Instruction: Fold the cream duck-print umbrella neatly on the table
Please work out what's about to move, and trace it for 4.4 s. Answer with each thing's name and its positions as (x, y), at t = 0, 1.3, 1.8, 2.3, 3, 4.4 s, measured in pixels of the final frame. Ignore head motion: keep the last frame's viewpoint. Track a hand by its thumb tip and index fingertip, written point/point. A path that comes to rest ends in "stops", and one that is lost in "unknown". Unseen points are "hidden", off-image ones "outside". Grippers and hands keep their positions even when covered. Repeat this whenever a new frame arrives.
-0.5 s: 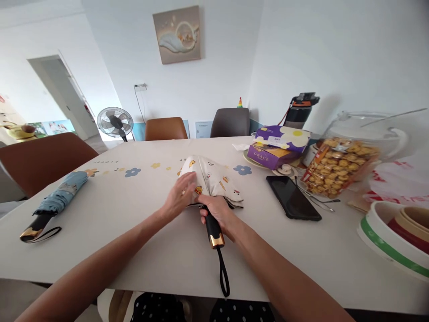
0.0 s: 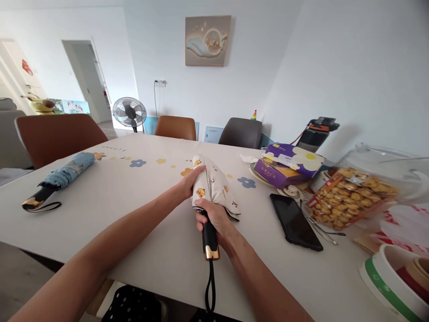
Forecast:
left hand: (206, 167)/(210, 172) (193, 161)/(192, 162) (235, 202)/(244, 204) (249, 199)/(246, 199) (187, 164)/(191, 163) (205, 174)/(206, 166)

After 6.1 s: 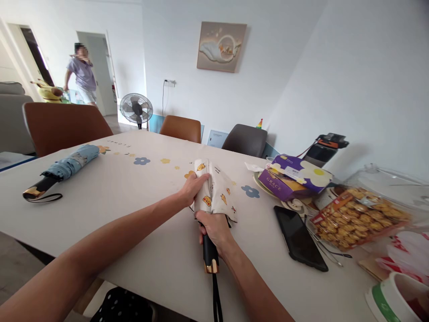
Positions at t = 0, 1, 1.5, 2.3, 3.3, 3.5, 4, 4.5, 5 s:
cream duck-print folding umbrella: (210, 198) (208, 194) (212, 205) (215, 200) (199, 202) (200, 198) (209, 196) (210, 194) (212, 198)
left hand: (211, 173)/(206, 175) (209, 172)/(213, 177) (228, 187)/(236, 185) (207, 167)/(209, 164) (180, 157)/(183, 170) (175, 158)/(176, 166) (194, 175)/(196, 175) (201, 198)/(207, 198) (199, 186)/(198, 184)
right hand: (196, 215)/(202, 211) (197, 203)/(196, 207) (197, 207)/(200, 209) (199, 204)/(202, 208) (200, 208)/(189, 209) (207, 205)/(192, 205) (215, 199)/(201, 199) (214, 197)/(201, 201) (201, 202)/(201, 211)

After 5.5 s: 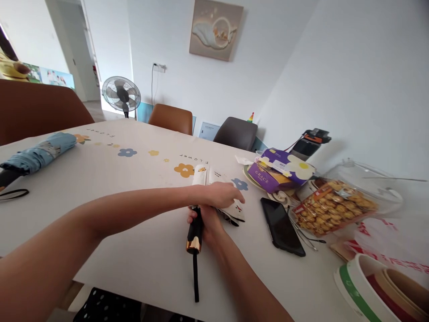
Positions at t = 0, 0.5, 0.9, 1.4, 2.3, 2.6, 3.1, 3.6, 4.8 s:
cream duck-print folding umbrella: (204, 184) (210, 197) (202, 191) (203, 193) (199, 193) (201, 195) (202, 194) (196, 190) (198, 183)
left hand: (232, 200)/(245, 206) (238, 180)/(244, 185) (174, 164)/(175, 164) (165, 170)/(169, 170) (194, 178)/(198, 168) (191, 163)/(188, 159) (204, 172)/(203, 178) (193, 161)/(199, 166) (228, 197)/(231, 200)
right hand: (194, 195)/(196, 197) (192, 196)/(194, 200) (190, 197)/(194, 200) (207, 187)/(197, 198) (187, 206)/(192, 205) (185, 207)/(190, 203) (188, 207)/(193, 208) (183, 198)/(182, 200) (188, 203)/(189, 200)

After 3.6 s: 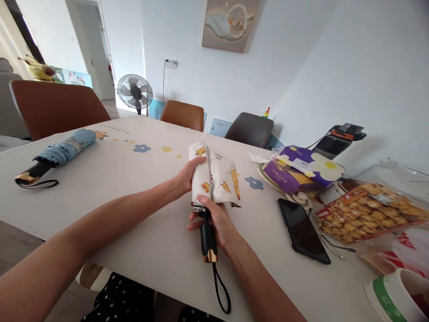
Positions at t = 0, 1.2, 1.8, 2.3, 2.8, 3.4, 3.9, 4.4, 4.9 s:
cream duck-print folding umbrella: (210, 187) (211, 180) (214, 190) (211, 186) (213, 185) (218, 181) (216, 185) (217, 185) (210, 183)
left hand: (207, 158)/(213, 163) (242, 196)/(246, 200) (195, 157)/(202, 155) (182, 160)/(185, 155) (181, 152)/(181, 149) (179, 153)/(184, 152) (192, 163)/(199, 162) (219, 155)/(217, 163) (210, 149)/(214, 153)
right hand: (198, 195)/(196, 197) (202, 200)/(203, 197) (200, 195)/(202, 199) (212, 186)/(205, 195) (211, 186)/(206, 191) (217, 185)/(216, 192) (208, 189)/(213, 187) (208, 189)/(210, 189) (203, 190)/(197, 191)

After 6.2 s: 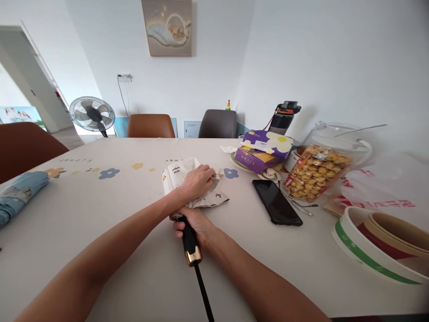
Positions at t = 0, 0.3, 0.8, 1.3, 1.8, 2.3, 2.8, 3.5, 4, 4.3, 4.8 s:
left hand: (209, 178)/(214, 179) (192, 167)/(195, 159) (157, 157)/(159, 167) (162, 161)/(162, 164) (211, 186)/(222, 187) (185, 159)/(189, 158) (135, 179)/(135, 176) (124, 192)/(136, 183) (148, 174)/(152, 169) unknown
right hand: (173, 211)/(177, 211) (174, 207)/(178, 209) (177, 209)/(181, 217) (175, 208)/(177, 214) (176, 206)/(181, 207) (177, 205)/(177, 205) (182, 196)/(183, 203) (183, 203)/(188, 205) (182, 204)/(187, 204) (182, 208)/(185, 207) (178, 209)/(182, 208)

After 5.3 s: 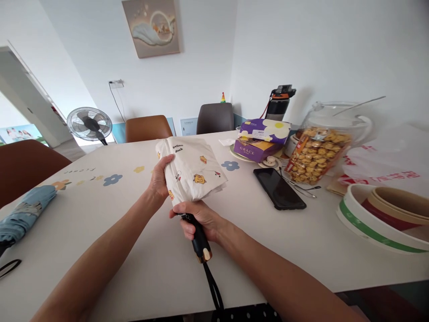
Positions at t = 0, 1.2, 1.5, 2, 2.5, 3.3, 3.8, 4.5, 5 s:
cream duck-print folding umbrella: (188, 184) (192, 194) (190, 192) (189, 190) (191, 188) (190, 192) (192, 188) (191, 188) (198, 192)
left hand: (174, 155)/(185, 157) (214, 174)/(219, 174) (164, 167)/(163, 161) (143, 172)/(143, 169) (137, 174)/(141, 174) (178, 176)/(175, 165) (182, 158)/(193, 164) (177, 160)/(192, 167) (212, 173)/(219, 170)
right hand: (175, 208)/(175, 207) (177, 210)/(180, 209) (175, 209)/(180, 209) (178, 203)/(181, 205) (185, 188)/(186, 200) (180, 213)/(187, 212) (183, 207)/(191, 208) (177, 207)/(182, 206) (180, 202)/(184, 203)

